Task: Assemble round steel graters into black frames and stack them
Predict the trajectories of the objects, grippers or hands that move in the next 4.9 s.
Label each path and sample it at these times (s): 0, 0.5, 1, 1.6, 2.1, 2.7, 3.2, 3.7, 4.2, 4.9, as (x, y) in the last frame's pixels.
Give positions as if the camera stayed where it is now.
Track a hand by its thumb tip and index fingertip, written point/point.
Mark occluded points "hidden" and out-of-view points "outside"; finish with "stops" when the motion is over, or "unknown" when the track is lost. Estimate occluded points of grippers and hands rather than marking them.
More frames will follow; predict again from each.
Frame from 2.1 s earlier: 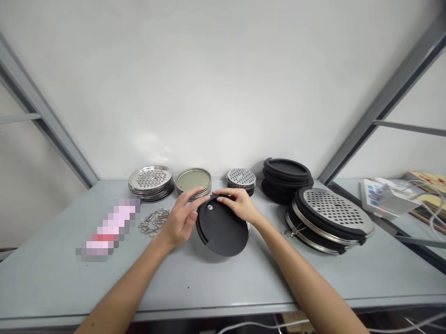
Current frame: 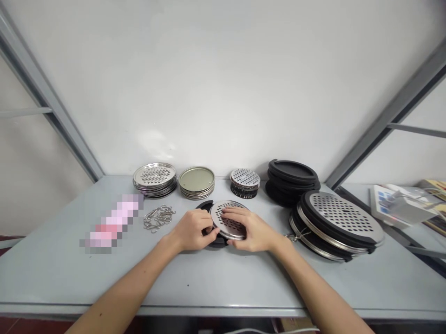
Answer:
left hand: (218, 228)/(207, 235) (214, 241)/(217, 205) (215, 243)/(217, 208) (217, 249)/(219, 209) (212, 241)/(213, 204) (214, 242)/(212, 195) (216, 241)/(215, 198) stops
right hand: (232, 243)/(221, 216) (233, 221)/(232, 204) (234, 217)/(234, 201) (228, 222)/(228, 202) (244, 248)/(234, 204) (237, 247)/(232, 201) (236, 246)/(231, 201) (238, 242)/(234, 201) stops

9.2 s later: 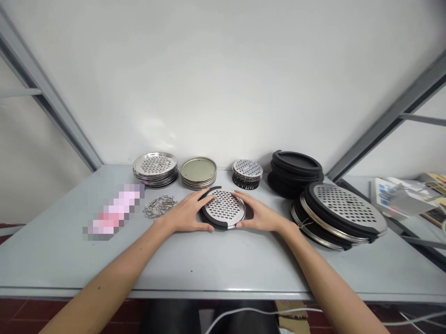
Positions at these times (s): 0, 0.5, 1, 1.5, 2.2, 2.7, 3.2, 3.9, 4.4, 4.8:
round black plastic frame: (226, 209) (226, 209) (225, 210) (225, 210) (225, 209) (223, 206) (238, 204) (224, 218) (224, 221) (222, 215)
right hand: (238, 228)/(232, 193) (238, 227)/(233, 192) (237, 229)/(232, 194) (237, 229)/(232, 194) (237, 229)/(233, 193) (234, 225)/(230, 194) (251, 188)/(242, 189) (233, 202)/(230, 197) stops

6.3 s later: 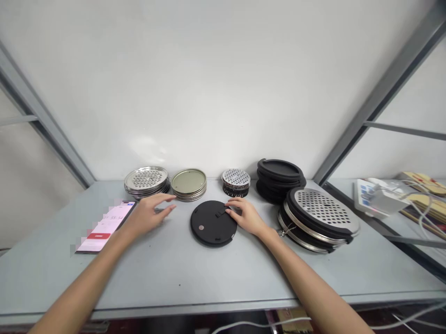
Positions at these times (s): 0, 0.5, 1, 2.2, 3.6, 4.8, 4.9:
left hand: (175, 207)/(176, 199) (162, 214)/(164, 212) (164, 214)/(162, 215) (209, 218)/(217, 212) (213, 217)/(220, 208) (209, 213)/(217, 206) (208, 213)/(217, 204)
right hand: (228, 210)/(224, 207) (227, 210)/(223, 207) (227, 210)/(223, 207) (220, 225)/(212, 214) (222, 215)/(219, 215) (222, 212)/(217, 212) (222, 212)/(217, 211)

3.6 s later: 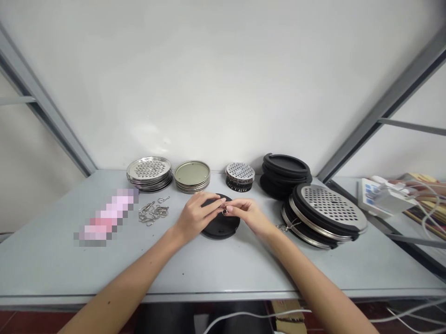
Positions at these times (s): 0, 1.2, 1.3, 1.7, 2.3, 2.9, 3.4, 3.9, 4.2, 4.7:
round black plastic frame: (219, 217) (219, 217) (219, 217) (219, 217) (219, 217) (217, 223) (217, 226) (218, 222) (217, 226) (218, 226)
small metal hook clip: (224, 209) (222, 204) (222, 204) (222, 205) (227, 199) (230, 202) (227, 201) (217, 195) (213, 199) (216, 199)
left hand: (218, 209)/(226, 200) (213, 205)/(223, 198) (212, 205)/(223, 196) (214, 205)/(220, 204) (215, 206)/(220, 195) (214, 209)/(211, 207) (215, 220)/(212, 208) (211, 204)/(205, 209) (207, 200)/(201, 207) (217, 206)/(215, 198)
right hand: (227, 208)/(223, 207) (227, 204)/(222, 204) (227, 204)/(221, 203) (225, 206)/(220, 202) (231, 202)/(227, 200) (234, 203)/(229, 202) (231, 202)/(225, 200) (223, 197)/(215, 195) (221, 200)/(212, 199) (223, 201)/(214, 201)

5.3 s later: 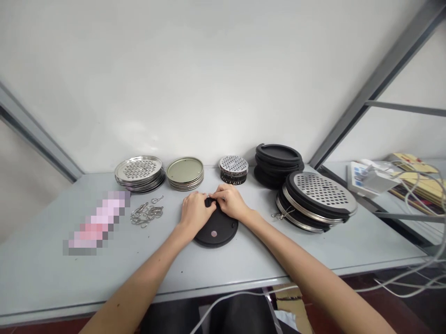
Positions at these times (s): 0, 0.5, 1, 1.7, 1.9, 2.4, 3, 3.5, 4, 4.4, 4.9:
round black plastic frame: (215, 222) (213, 222) (214, 223) (210, 220) (210, 219) (204, 210) (200, 209) (199, 209) (198, 201) (200, 205) (206, 213)
small metal hook clip: hidden hidden (214, 196) (221, 194) (218, 193) (222, 193) (222, 195) (220, 193) (222, 184) (222, 190) (225, 197)
left hand: (213, 202)/(210, 200) (212, 202)/(211, 200) (213, 203)/(214, 196) (215, 212)/(218, 201) (217, 254)/(225, 215) (196, 235)/(203, 197) (202, 238)/(208, 196) (201, 236)/(206, 196) (195, 213)/(201, 190) (197, 219)/(204, 196) (206, 242)/(209, 209)
right hand: (214, 197)/(208, 199) (217, 197)/(207, 199) (220, 196)/(211, 194) (226, 194)/(217, 190) (226, 195)/(216, 191) (222, 196)/(223, 196) (221, 197)/(220, 198) (222, 197)/(218, 193) (226, 193)/(220, 182) (225, 198)/(217, 190) (228, 199)/(217, 197)

